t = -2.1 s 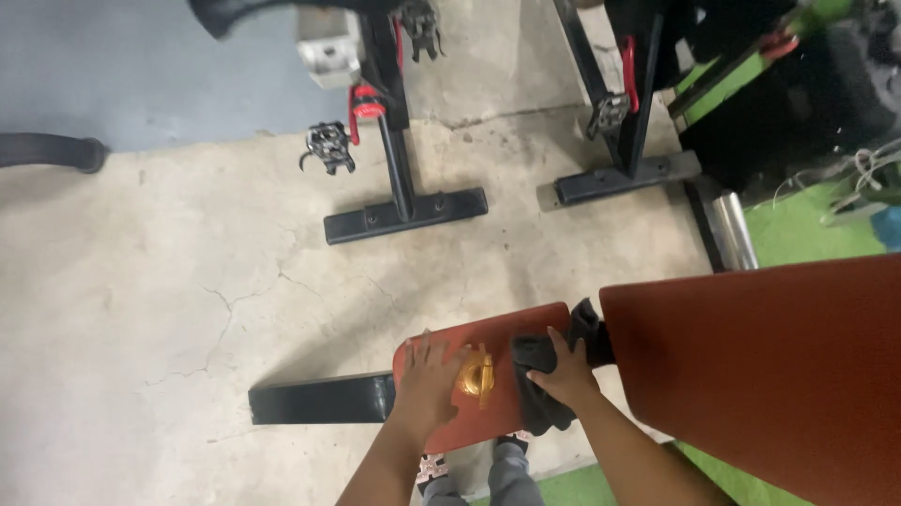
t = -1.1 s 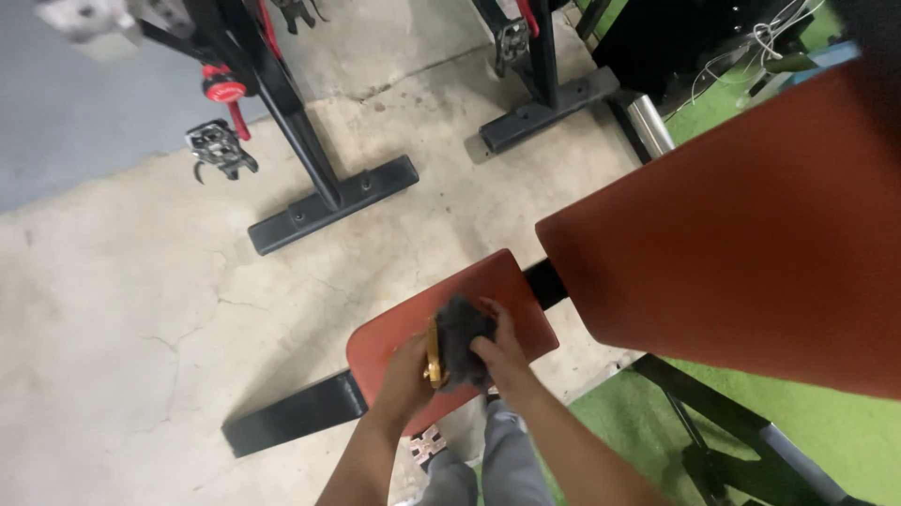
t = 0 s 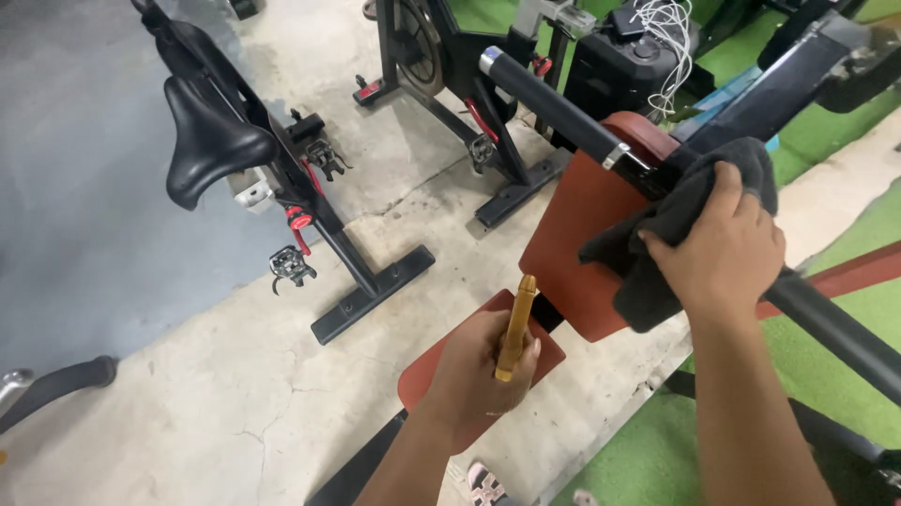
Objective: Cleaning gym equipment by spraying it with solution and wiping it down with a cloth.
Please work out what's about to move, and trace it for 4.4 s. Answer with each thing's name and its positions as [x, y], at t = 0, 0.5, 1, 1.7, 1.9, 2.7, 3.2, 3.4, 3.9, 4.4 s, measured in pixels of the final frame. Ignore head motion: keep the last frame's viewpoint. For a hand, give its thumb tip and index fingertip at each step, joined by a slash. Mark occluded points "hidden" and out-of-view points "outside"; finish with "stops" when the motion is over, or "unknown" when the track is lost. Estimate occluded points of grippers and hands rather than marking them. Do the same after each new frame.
gold spray bottle: [512, 346] [550, 352] [652, 394] [725, 446] [715, 452] outside [763, 456] [760, 420] [785, 364] [764, 327]
dark gray cloth: [673, 232] [685, 239] [751, 253] [770, 263] [787, 288] [838, 260] [810, 354] [759, 297] [782, 273] [772, 174]
left hand: [537, 348]/[523, 356] [571, 346]/[552, 333] [663, 376]/[633, 352] [738, 423]/[695, 369] [723, 427]/[692, 378] [748, 490]/[736, 436] [772, 420]/[760, 374] [766, 383]/[744, 334] [790, 318]/[770, 278] [768, 280]/[737, 241]
right hand: [647, 239]/[730, 165] [680, 221]/[719, 184] [714, 235]/[748, 198] [716, 238]/[757, 199] [718, 277]/[751, 236] outside [825, 316]/[810, 290] [801, 247]/[784, 228] [687, 208]/[673, 173] [750, 104]/[753, 83]

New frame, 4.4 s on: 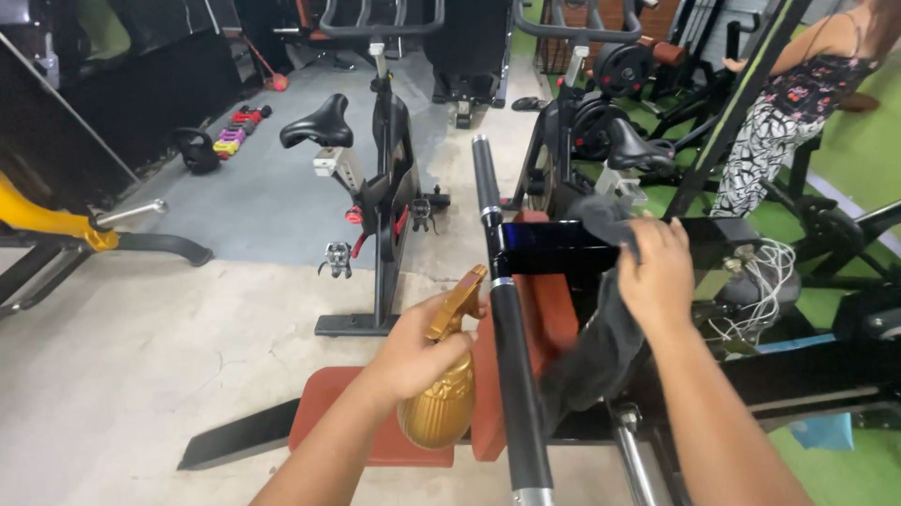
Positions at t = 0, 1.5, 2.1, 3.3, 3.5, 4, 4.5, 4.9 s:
gold spray bottle: [441, 377] [393, 412] [422, 421] [402, 471] [401, 456] [397, 442] [409, 443] [433, 428]
dark gray cloth: [601, 312] [497, 449] [533, 380] [509, 420] [523, 390] [479, 456] [509, 384] [569, 197]
left hand: [469, 336]/[481, 300] [425, 381]/[447, 340] [449, 383]/[467, 342] [438, 439]/[449, 385] [440, 418]/[440, 370] [425, 395]/[435, 336] [437, 405]/[447, 358] [466, 386]/[472, 348]
right hand: [620, 248]/[621, 227] [531, 451]/[510, 439] [551, 347]/[527, 337] [541, 475]/[505, 443] [501, 335]/[494, 315] [518, 498]/[503, 487] [508, 344]/[505, 330] [607, 115]/[611, 108]

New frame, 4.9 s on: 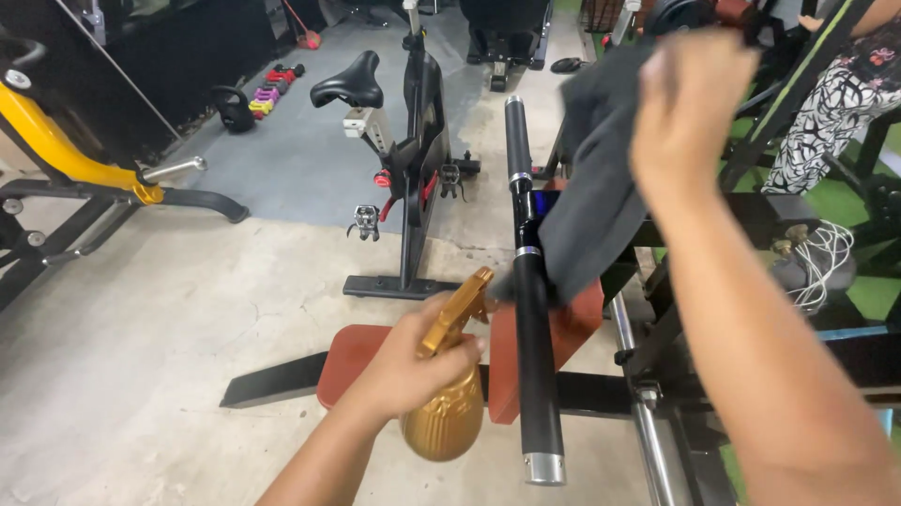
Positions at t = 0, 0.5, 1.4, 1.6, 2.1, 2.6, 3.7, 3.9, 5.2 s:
gold spray bottle: [446, 385] [468, 335] [471, 310] [464, 308] [476, 305] [452, 334] [310, 471] [256, 484] [105, 400]
dark gray cloth: [602, 162] [563, 231] [560, 206] [595, 221] [574, 189] [553, 235] [417, 348] [352, 329] [244, 346]
left hand: [481, 346]/[489, 311] [501, 295]/[502, 255] [504, 264]/[505, 241] [491, 265]/[491, 235] [506, 261]/[510, 229] [486, 284]/[485, 255] [337, 400]/[330, 351] [280, 410]/[274, 359] [131, 366]/[133, 334]
right hand: [652, 71]/[656, 64] [536, 195]/[550, 173] [552, 237]/[541, 192] [596, 231]/[596, 182] [539, 101]/[543, 71] [513, 187]/[500, 178] [401, 331]/[354, 303] [335, 301]/[298, 268] [233, 298]/[239, 304]

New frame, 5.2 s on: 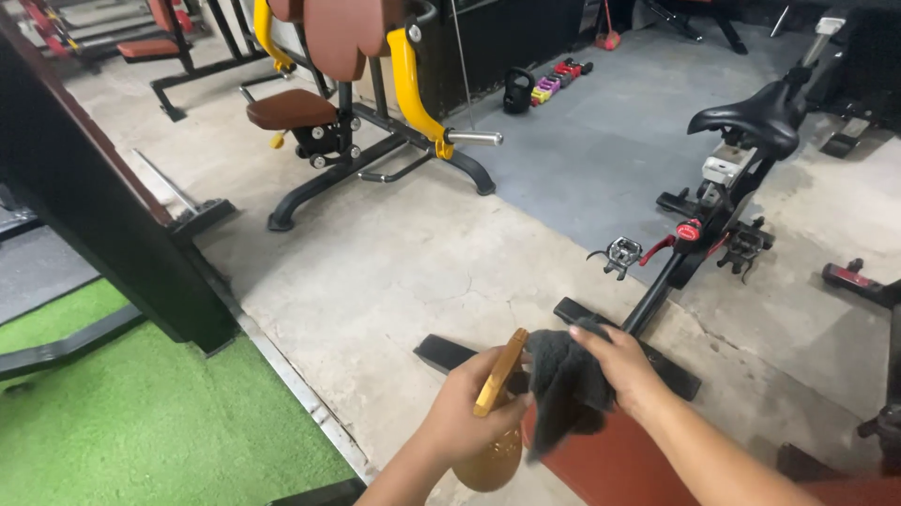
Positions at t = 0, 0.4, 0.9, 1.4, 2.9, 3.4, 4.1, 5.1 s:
gold spray bottle: [491, 423] [507, 383] [538, 396] [545, 405] [546, 411] stops
dark gray cloth: [566, 387] [608, 349] [660, 420] [626, 441] [656, 442] [559, 367] [567, 395] [572, 457]
left hand: [527, 402]/[527, 358] [530, 377]/[526, 337] [559, 392]/[555, 359] [557, 402]/[557, 373] [551, 402]/[551, 377] stops
right hand: [577, 330]/[571, 333] [633, 327]/[626, 317] [682, 380]/[683, 380] [598, 447]/[627, 424] [633, 461]/[652, 442] [553, 382]/[566, 357] [554, 425]/[563, 388] [564, 500]/[572, 462]

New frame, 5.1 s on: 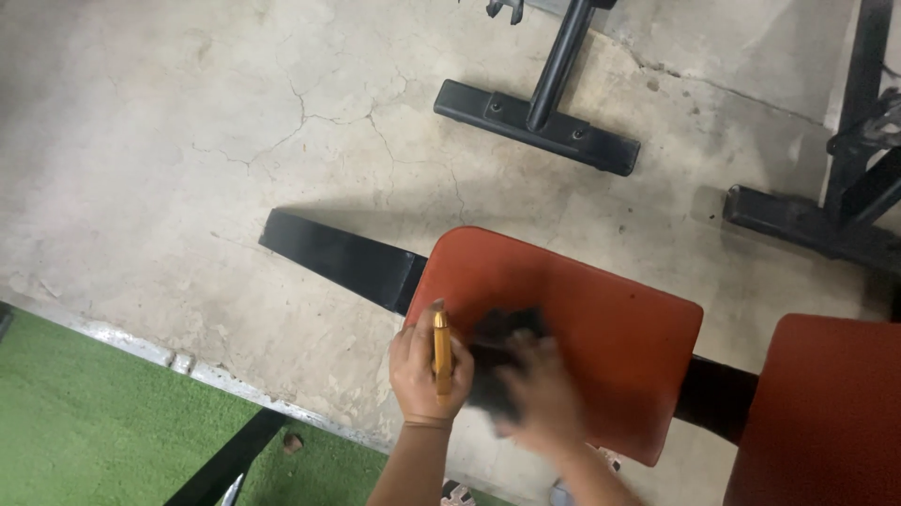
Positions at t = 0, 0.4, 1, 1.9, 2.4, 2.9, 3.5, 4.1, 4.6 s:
gold spray bottle: [442, 363] [450, 362] [446, 388] [479, 440] [444, 414] stops
dark gray cloth: [503, 358] [621, 319] [626, 309] [611, 316] [596, 353] [451, 235] [629, 281] [529, 294] [644, 403]
left hand: [449, 338]/[435, 301] [455, 337]/[443, 300] [457, 366]/[441, 329] [492, 428]/[478, 393] [460, 391]/[430, 334] stops
right hand: [502, 418]/[503, 371] [591, 340]/[624, 303] [591, 330]/[626, 297] [583, 333]/[616, 302] [573, 395]/[592, 349] [445, 266]/[446, 223] [605, 304]/[629, 272] [518, 337]/[520, 292] [619, 416]/[667, 399]

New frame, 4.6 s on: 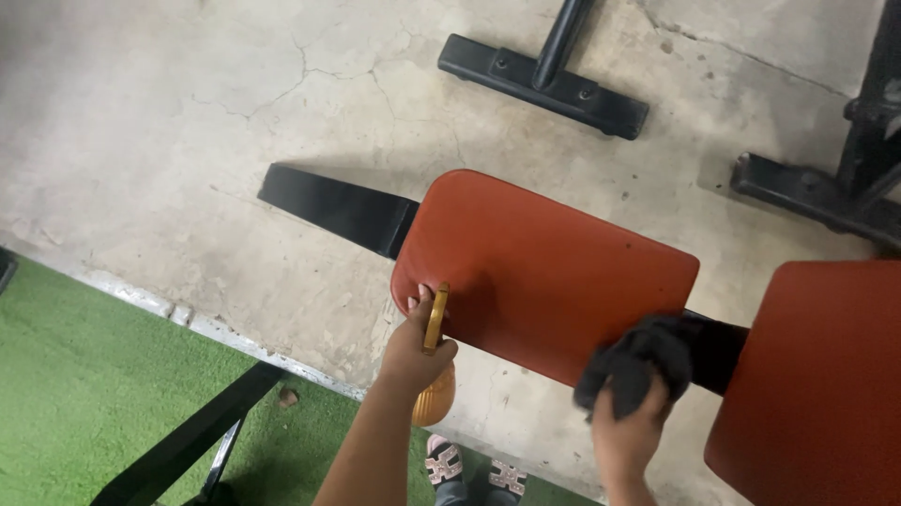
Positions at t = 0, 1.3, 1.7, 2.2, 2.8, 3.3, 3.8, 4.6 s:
gold spray bottle: [434, 364] [428, 364] [391, 377] [400, 367] [454, 339] [448, 341] [445, 340] [441, 344]
dark gray cloth: [636, 363] [492, 345] [484, 283] [439, 282] [527, 269] [530, 209] [615, 340] [636, 362]
left hand: [446, 345]/[423, 287] [444, 344]/[415, 284] [402, 369]/[399, 322] [409, 356]/[403, 307] [471, 334]/[459, 289] [461, 335]/[451, 287] [458, 337]/[449, 291] [454, 337]/[448, 292]
right hand: [611, 375]/[660, 359] [498, 411]/[472, 366] [474, 350]/[454, 294] [449, 326]/[427, 315] [507, 330]/[487, 280] [509, 246]/[521, 204] [573, 383]/[599, 356] [607, 393]/[636, 371]

